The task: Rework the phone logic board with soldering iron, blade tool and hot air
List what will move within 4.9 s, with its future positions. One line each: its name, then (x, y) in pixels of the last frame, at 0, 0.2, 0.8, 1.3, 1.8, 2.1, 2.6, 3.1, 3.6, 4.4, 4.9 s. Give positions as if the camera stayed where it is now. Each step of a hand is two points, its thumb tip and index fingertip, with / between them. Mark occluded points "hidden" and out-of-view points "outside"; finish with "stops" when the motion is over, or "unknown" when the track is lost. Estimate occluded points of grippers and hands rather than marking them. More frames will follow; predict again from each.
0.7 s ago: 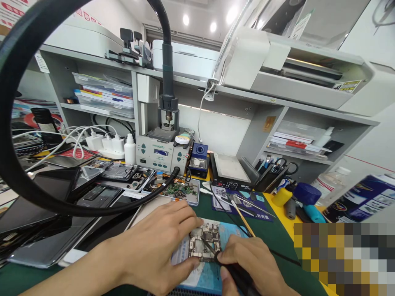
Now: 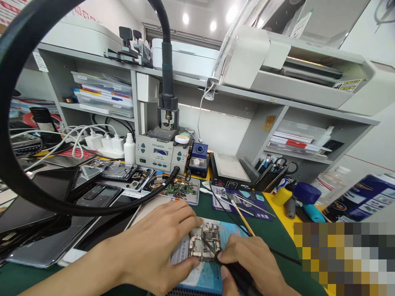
black soldering iron: (236, 271) (236, 270) (237, 271) (236, 270) (237, 272) (237, 272) (237, 271) (260, 246) (259, 246) (256, 245) (263, 242)
left hand: (195, 260)/(205, 231) (194, 261)/(205, 232) (194, 261)/(204, 232) (194, 262)/(204, 232) (194, 262)/(204, 232) (194, 263)/(203, 234) (194, 264)/(204, 232) (196, 274)/(203, 228) (196, 271)/(204, 232) (195, 268)/(204, 235) (196, 273)/(206, 246)
right hand: (229, 262)/(226, 266) (229, 262)/(224, 266) (229, 263)/(225, 267) (229, 262)/(226, 266) (232, 264)/(227, 267) (232, 263)/(227, 268) (230, 264)/(225, 265) (226, 235)/(229, 244) (225, 235)/(227, 245) (223, 234)/(226, 244) (232, 228)/(235, 241)

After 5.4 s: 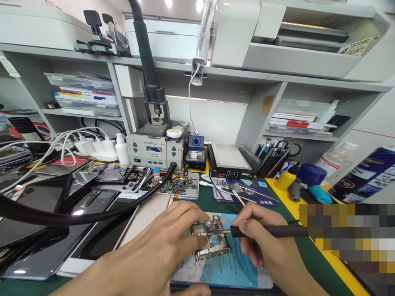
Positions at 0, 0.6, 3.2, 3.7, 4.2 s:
black soldering iron: (262, 231) (272, 223) hidden (279, 225) (282, 215)
left hand: (205, 292)/(212, 250) (182, 204)/(185, 206) outside unknown
right hand: (235, 220)/(238, 232) (238, 211)/(241, 226) unknown

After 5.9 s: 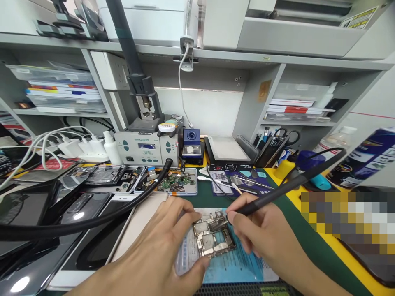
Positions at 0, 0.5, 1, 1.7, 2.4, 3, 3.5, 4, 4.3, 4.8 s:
left hand: (198, 253)/(204, 222) (202, 257)/(204, 227) (202, 256)/(202, 229) (201, 257)/(202, 232) (200, 256)/(204, 229) stops

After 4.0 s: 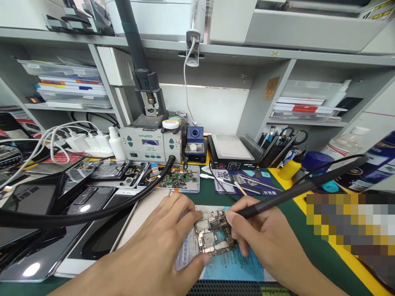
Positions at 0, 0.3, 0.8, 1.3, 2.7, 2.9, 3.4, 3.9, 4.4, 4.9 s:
left hand: (201, 252)/(205, 226) (201, 253)/(206, 225) (200, 252)/(206, 225) (197, 252)/(208, 219) (197, 252)/(210, 217) stops
right hand: (221, 214)/(230, 225) (222, 214)/(232, 225) (222, 212)/(231, 225) (224, 213)/(232, 219) (225, 214)/(234, 221) (224, 213)/(234, 221) (227, 214)/(237, 222) (225, 212)/(235, 221) (229, 215)/(240, 225) (227, 211)/(236, 221)

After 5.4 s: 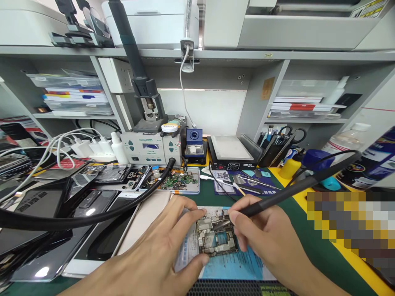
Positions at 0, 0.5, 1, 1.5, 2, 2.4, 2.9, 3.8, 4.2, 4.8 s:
black soldering iron: (272, 201) (276, 201) (273, 201) (275, 202) (273, 215) (271, 222) (270, 230) (269, 241) stops
phone logic board: (217, 234) (217, 234) (217, 233) (213, 233) stops
left hand: (194, 254)/(208, 217) (196, 251)/(208, 215) (197, 253)/(208, 217) (200, 254)/(201, 227) (202, 256)/(199, 234) (202, 256)/(198, 236) (203, 256)/(199, 235) (201, 255)/(198, 236) (203, 257)/(198, 237) (204, 257)/(198, 237)
right hand: (222, 216)/(232, 223) (227, 211)/(234, 220) (225, 211)/(232, 222) (227, 210)/(233, 226) (225, 215)/(231, 234) (225, 217)/(234, 236) (224, 218)/(237, 241) (223, 222)/(235, 247) stops

